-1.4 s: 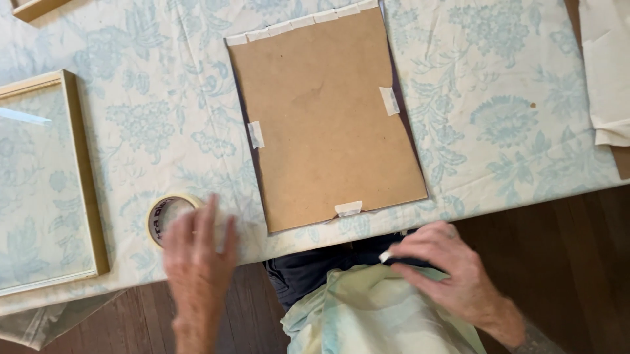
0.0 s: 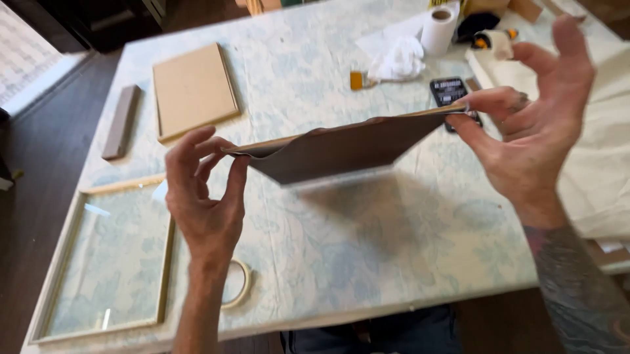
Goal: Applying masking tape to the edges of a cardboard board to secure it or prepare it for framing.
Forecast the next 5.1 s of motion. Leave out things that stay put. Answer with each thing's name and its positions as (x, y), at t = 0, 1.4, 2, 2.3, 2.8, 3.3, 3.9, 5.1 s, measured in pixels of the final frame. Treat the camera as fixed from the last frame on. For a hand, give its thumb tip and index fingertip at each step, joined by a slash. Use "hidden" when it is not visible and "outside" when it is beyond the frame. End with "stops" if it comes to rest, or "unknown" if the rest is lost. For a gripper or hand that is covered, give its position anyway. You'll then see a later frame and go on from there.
backing board covered in dark brown material: (343, 149) (345, 190) (340, 200) (339, 203) (345, 221) (359, 217) (356, 201) (343, 193)
short strip of masking tape: (499, 43) (428, 176) (374, 191) (381, 176) (436, 229) (437, 238) (392, 176) (365, 141)
left hand: (244, 156)/(210, 134) (364, 181)/(394, 144) (324, 161)/(365, 150) (323, 149)/(362, 131) (355, 196)/(349, 187) (356, 194)/(353, 203) (347, 169)/(359, 143) (355, 135)/(344, 145)
right hand: (448, 108)/(561, 30) (436, 169)/(443, 162) (384, 190)/(388, 176) (394, 170)/(399, 158) (430, 238)/(460, 193) (448, 230)/(459, 222) (403, 166)/(404, 155) (373, 141)/(386, 125)

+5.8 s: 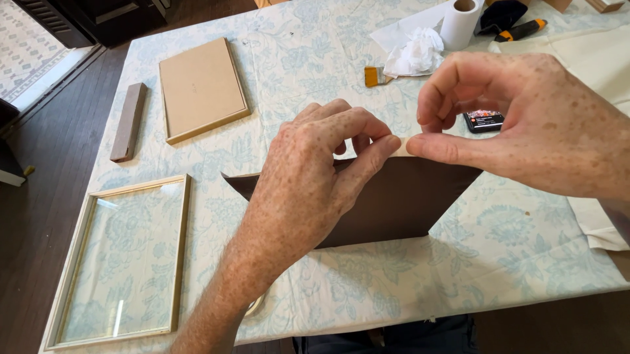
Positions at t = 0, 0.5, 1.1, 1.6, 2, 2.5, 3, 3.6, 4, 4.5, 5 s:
backing board covered in dark brown material: (364, 202) (364, 203) (366, 202) (365, 204) (365, 205) (368, 205) (369, 206) (376, 203) (358, 180) (362, 212) (359, 208)
short strip of masking tape: (402, 148) (403, 147) (405, 146) (406, 146) (405, 145) (407, 147) (404, 147) (415, 155) (412, 227) (407, 289) (398, 285)
left hand: (398, 143)/(387, 154) (398, 145)/(385, 155) (400, 145)/(385, 157) (401, 146)/(385, 160) (400, 147)/(385, 158) (374, 148)/(387, 159) (395, 153)/(389, 160) (371, 176)/(375, 164) (381, 230)/(382, 219) (383, 279)/(389, 281) (382, 275)/(382, 276)
right hand: (412, 150)/(430, 130) (412, 149)/(427, 125) (407, 149)/(428, 128) (407, 146)/(427, 134) (405, 147)/(422, 130) (425, 141)/(411, 113) (416, 150)/(403, 110) (446, 179)/(414, 111) (428, 228)/(434, 208) (416, 278)/(413, 270) (401, 281)/(402, 280)

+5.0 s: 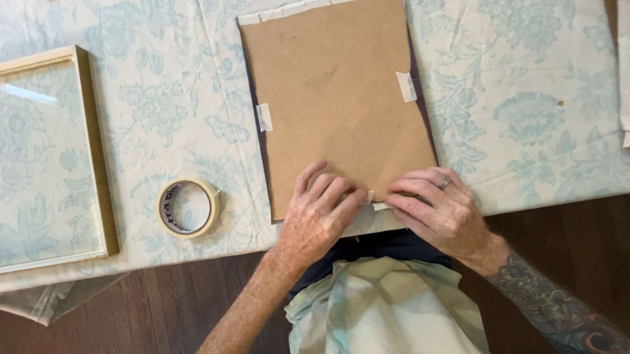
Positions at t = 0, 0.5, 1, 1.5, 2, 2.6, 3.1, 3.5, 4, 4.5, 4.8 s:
short strip of masking tape: (381, 206) (379, 200) (382, 201) (383, 200) (382, 199) (383, 196) (380, 198) (380, 197) (377, 195) stops
left hand: (362, 195)/(361, 194) (372, 201)/(368, 199) (371, 203)/(372, 203) (369, 200)/(375, 203) (364, 200)/(371, 201) (368, 198)/(369, 198) (366, 201)/(371, 200) (369, 200)/(369, 201) (370, 198)/(363, 195) stops
right hand: (385, 199)/(387, 199) (384, 196)/(385, 193) (385, 198)/(385, 194) (384, 193)/(383, 190) (380, 193)/(381, 186) (386, 193)/(393, 192) (385, 195)/(394, 193) (384, 194)/(394, 191) (382, 194)/(397, 191) (386, 195)/(397, 188) (386, 195)/(398, 186)

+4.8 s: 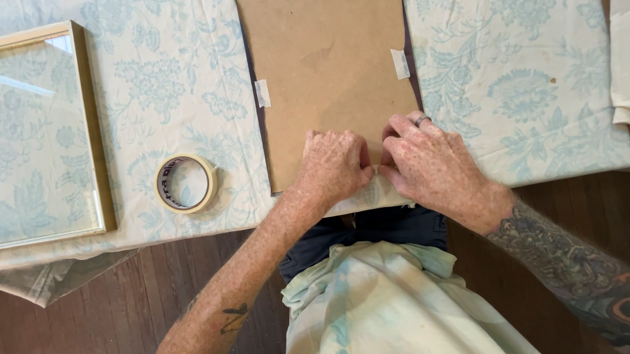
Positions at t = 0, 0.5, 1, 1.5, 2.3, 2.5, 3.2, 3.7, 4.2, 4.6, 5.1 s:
backing board covered in dark brown material: (332, 79) (331, 79) (333, 78) (336, 77) (334, 77) (335, 76) (336, 75) (338, 72) (338, 77) (347, 61) outside
short strip of masking tape: (376, 169) (374, 168) (378, 167) (390, 168) (378, 167) (382, 165) (387, 165) (382, 164) (383, 168) (399, 143) hidden
left hand: (370, 168)/(365, 168) (363, 158)/(356, 159) (366, 161)/(355, 153) (362, 177)/(376, 163) (356, 181)/(363, 164) (366, 183)/(371, 153) (381, 186)/(374, 165) (355, 183)/(336, 139) (293, 194)/(263, 161) (235, 195)/(220, 146) outside
right hand: (385, 171)/(398, 162) (385, 168)/(397, 157) (396, 157)/(401, 152) (404, 162)/(408, 156) (397, 182)/(393, 179) (411, 177)/(411, 159) (419, 175)/(399, 153) (406, 178)/(398, 148) (449, 160)/(447, 133) (473, 144)/(486, 111) outside

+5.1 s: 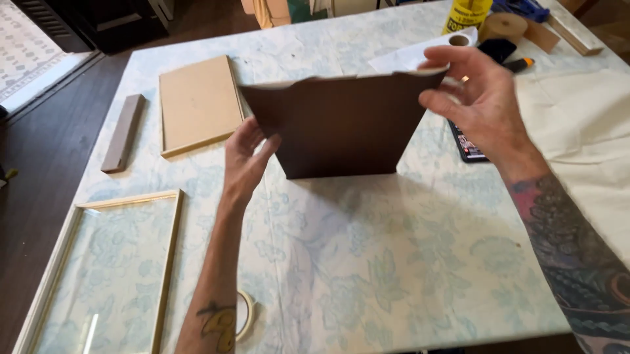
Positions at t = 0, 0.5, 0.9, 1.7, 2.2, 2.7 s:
backing board covered in dark brown material: (343, 123) (348, 120) (357, 174) (358, 184) (357, 183) (367, 238)
left hand: (277, 137)/(273, 119) (274, 115)/(277, 109) (278, 152)/(290, 151) (279, 157)/(287, 160) (283, 169)/(289, 159) (282, 248)/(296, 244)
right hand: (421, 96)/(428, 55) (420, 101)/(414, 83) (429, 135)/(427, 126) (427, 141)/(424, 134) (434, 151)/(430, 142) (465, 241)/(449, 233)

